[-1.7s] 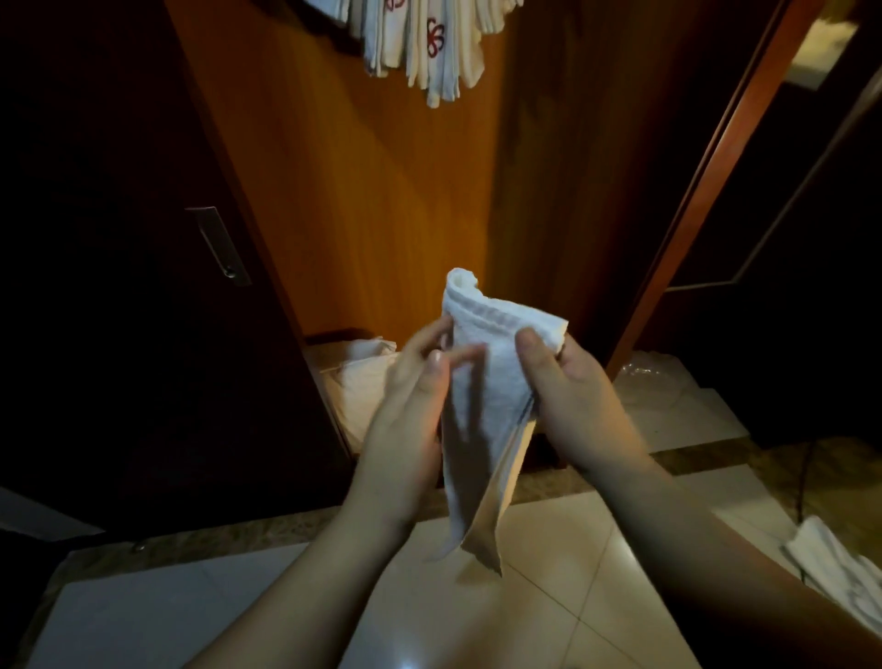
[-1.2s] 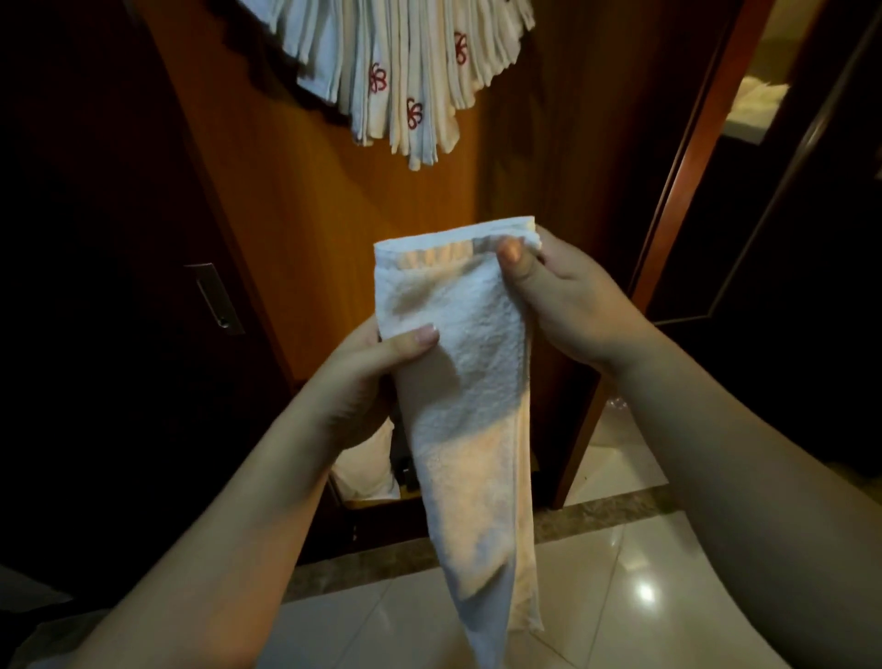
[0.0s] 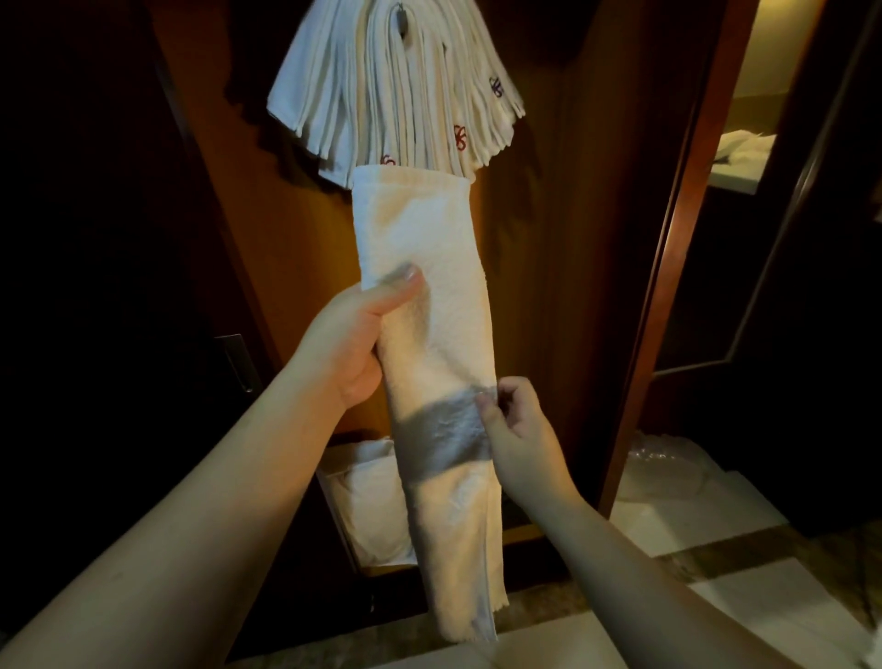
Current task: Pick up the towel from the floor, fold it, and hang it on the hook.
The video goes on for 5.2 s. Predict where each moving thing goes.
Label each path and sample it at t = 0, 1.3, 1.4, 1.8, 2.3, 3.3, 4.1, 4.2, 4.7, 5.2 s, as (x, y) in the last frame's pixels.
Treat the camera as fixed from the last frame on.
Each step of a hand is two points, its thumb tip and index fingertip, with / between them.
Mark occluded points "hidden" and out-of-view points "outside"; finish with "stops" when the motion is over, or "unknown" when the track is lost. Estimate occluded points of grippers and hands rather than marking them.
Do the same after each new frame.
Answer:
white towel with red flower logo: (438, 393) (465, 473) (466, 460) (480, 396) (461, 286) (485, 285) (464, 304) (460, 311) (455, 318) (454, 341)
left hand: (422, 273)/(425, 269) (427, 304)/(405, 313) (426, 306)/(415, 317) (406, 307)/(421, 319) (473, 351)/(459, 336) (407, 382)/(401, 379) (265, 332)/(261, 331) (263, 325)/(262, 326) (280, 387)/(284, 381) (280, 390)/(280, 380)
right hand: (475, 392)/(477, 394) (476, 492)/(446, 468) (482, 463)/(446, 449) (483, 287)/(456, 307) (455, 228)/(449, 256) (510, 210)/(510, 262) (582, 232)/(582, 249) (576, 238)/(578, 245) (576, 245)/(572, 244) (603, 267)/(580, 268)

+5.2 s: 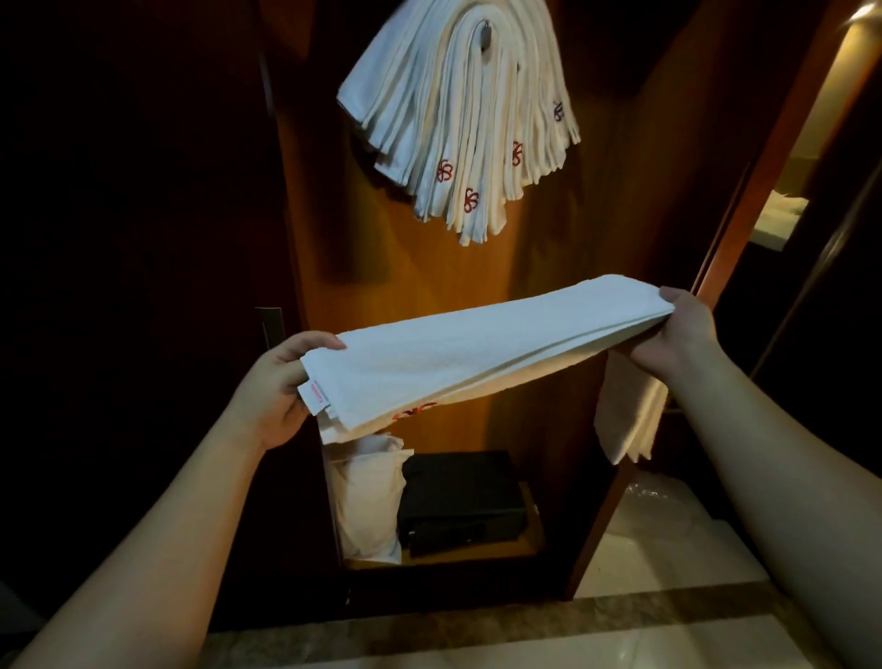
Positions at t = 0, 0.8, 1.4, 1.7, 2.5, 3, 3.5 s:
white towel with red flower logo: (503, 345) (531, 306) (506, 287) (465, 219) (476, 98) (483, 4) outside
left hand: (332, 366)/(342, 355) (397, 463)/(403, 429) (480, 352)/(505, 351) (533, 292)/(502, 282) (390, 89)/(405, 98) outside outside
right hand: (652, 296)/(627, 294) (613, 235)/(583, 238) (486, 175)/(481, 225) (508, 101)/(493, 138) (573, 88)/(560, 126) (596, 2)/(577, 21) outside

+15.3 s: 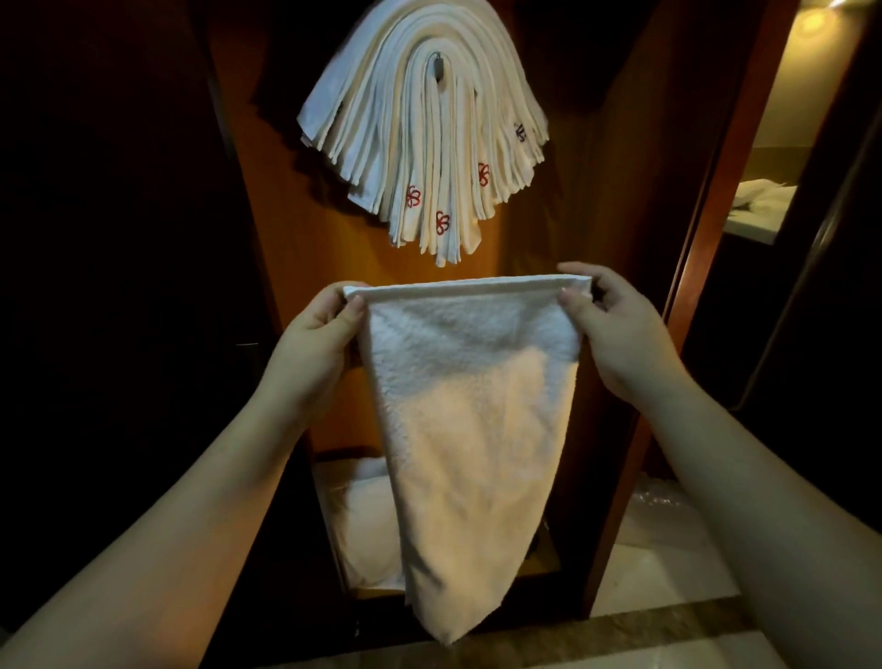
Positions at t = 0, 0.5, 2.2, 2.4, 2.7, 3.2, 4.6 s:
white towel with red flower logo: (469, 441) (492, 482) (466, 542) (475, 520) (486, 512) (476, 505) (434, 487)
left hand: (363, 293)/(381, 297) (386, 317)/(406, 321) unknown
right hand: (564, 286)/(561, 268) (574, 336)/(550, 329) (466, 470)/(457, 465) (491, 429)/(461, 447) (490, 361)/(462, 397) (545, 352)/(496, 363) (472, 445)/(467, 451)

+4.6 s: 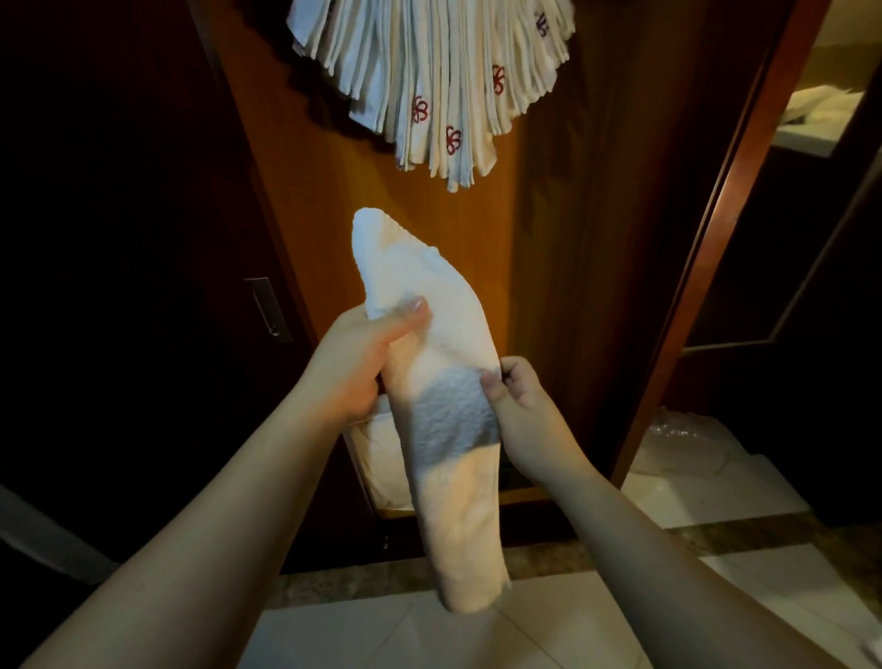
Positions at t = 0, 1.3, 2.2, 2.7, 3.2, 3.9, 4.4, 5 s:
white towel with red flower logo: (444, 407) (484, 435) (476, 283) (417, 142) (443, 113) outside outside outside
left hand: (425, 302)/(421, 296) (404, 253)/(425, 281) (432, 292)/(429, 283) unknown
right hand: (483, 365)/(478, 372) (491, 370)/(457, 377) (522, 116)/(488, 151) outside/(423, 87) (500, 4)/(475, 77) outside outside outside

